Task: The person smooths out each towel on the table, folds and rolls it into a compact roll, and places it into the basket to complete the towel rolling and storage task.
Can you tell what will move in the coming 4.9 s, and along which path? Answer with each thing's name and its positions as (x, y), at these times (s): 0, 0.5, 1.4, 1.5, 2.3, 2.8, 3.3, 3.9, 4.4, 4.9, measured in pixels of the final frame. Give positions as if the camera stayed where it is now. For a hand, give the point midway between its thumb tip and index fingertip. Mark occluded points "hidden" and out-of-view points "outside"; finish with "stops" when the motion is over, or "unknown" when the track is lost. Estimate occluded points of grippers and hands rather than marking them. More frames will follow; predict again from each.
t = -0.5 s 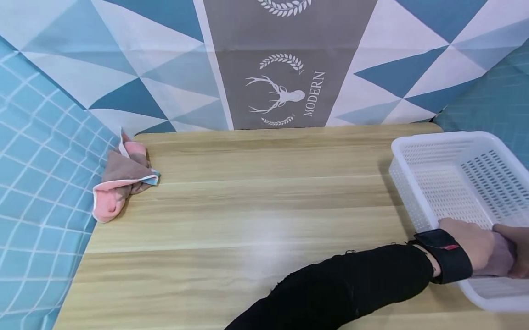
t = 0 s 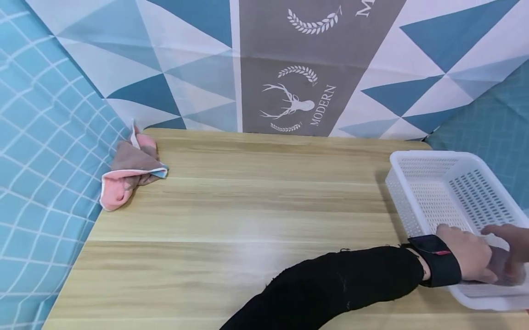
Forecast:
rolled mauve towel: (499, 263) (463, 229) stops
pink and brown bear towel: (132, 170) (132, 170) (132, 170) (132, 170) (132, 170) (132, 170) (147, 165) (190, 187) (210, 192) (222, 203)
left hand: (485, 270) (448, 219) (314, 194) (304, 194) (228, 196) (148, 175) (140, 181) (196, 198) (219, 202) (220, 193)

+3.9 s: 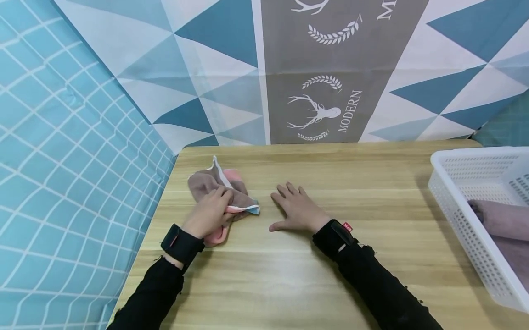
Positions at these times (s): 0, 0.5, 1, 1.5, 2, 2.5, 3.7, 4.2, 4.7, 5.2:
pink and brown bear towel: (223, 197) (242, 201) (253, 211) (252, 218) (260, 225) (265, 234) (248, 209) (250, 213) (278, 229) (287, 228)
left hand: (230, 207) (250, 210) (251, 201) (217, 177) (227, 189) (261, 196) (164, 163) (126, 171) (128, 187) (187, 183)
right hand: (265, 212) (251, 203) (251, 203) (274, 198) (282, 193) (264, 198) (304, 204) (356, 208) (409, 210) (372, 192)

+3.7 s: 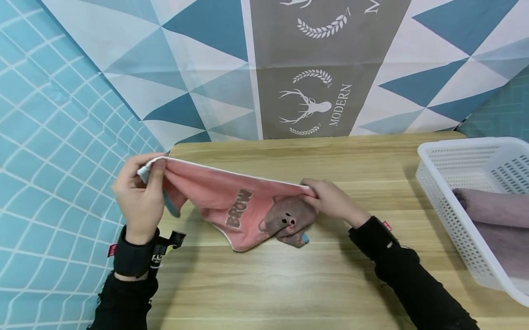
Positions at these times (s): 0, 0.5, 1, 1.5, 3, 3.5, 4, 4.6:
pink and brown bear towel: (241, 204) (243, 207) (270, 222) (280, 221) (278, 214) (280, 213) (284, 212) (284, 205)
left hand: (155, 158) (116, 167) (118, 184) (180, 179) (187, 245) (184, 248) (182, 245) (176, 221)
right hand: (296, 198) (347, 200) (397, 200) (362, 185) (366, 255) (369, 252) (376, 255) (390, 230)

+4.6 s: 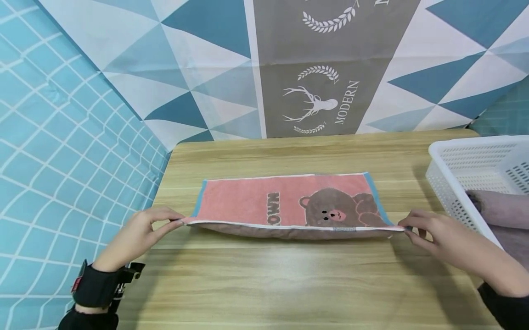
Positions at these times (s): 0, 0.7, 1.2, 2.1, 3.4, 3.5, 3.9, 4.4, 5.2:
pink and brown bear towel: (289, 207) (287, 201) (286, 196) (282, 195) (284, 196) (285, 197) (288, 198) (299, 209) (308, 207)
left hand: (177, 225) (183, 192) (189, 183) (243, 187) (203, 208) (203, 211) (207, 227) (228, 263) (233, 250)
right hand: (401, 234) (385, 190) (371, 172) (312, 174) (354, 195) (356, 193) (360, 182) (370, 165) (263, 265)

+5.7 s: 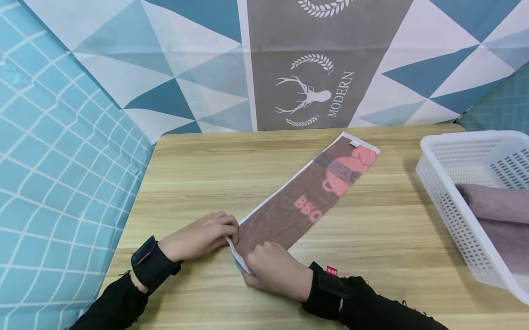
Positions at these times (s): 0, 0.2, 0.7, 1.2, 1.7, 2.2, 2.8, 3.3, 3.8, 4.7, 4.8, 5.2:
left hand: (228, 246) (230, 244) (232, 245) (241, 233) (237, 237) (240, 240) (249, 230) (252, 231) (250, 235) (256, 227) (256, 228) (258, 231)
right hand: (246, 275) (249, 269) (248, 265) (263, 255) (259, 271) (261, 263) (272, 251) (278, 249) (271, 263) (284, 246) (284, 245) (280, 249)

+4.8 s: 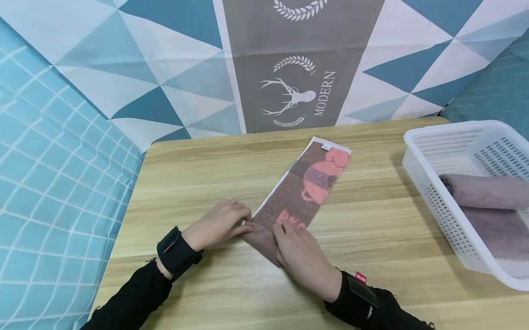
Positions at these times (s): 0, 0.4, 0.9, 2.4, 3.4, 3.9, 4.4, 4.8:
pink and brown bear towel: (297, 200) (298, 199) (299, 199) (292, 201) (285, 199) (283, 198) (281, 199) (276, 203)
left hand: (246, 229) (249, 233) (252, 232) (252, 237) (257, 226) (257, 236) (255, 229) (258, 229)
right hand: (274, 245) (270, 249) (270, 254) (272, 252) (282, 232) (282, 234) (279, 236) (275, 232)

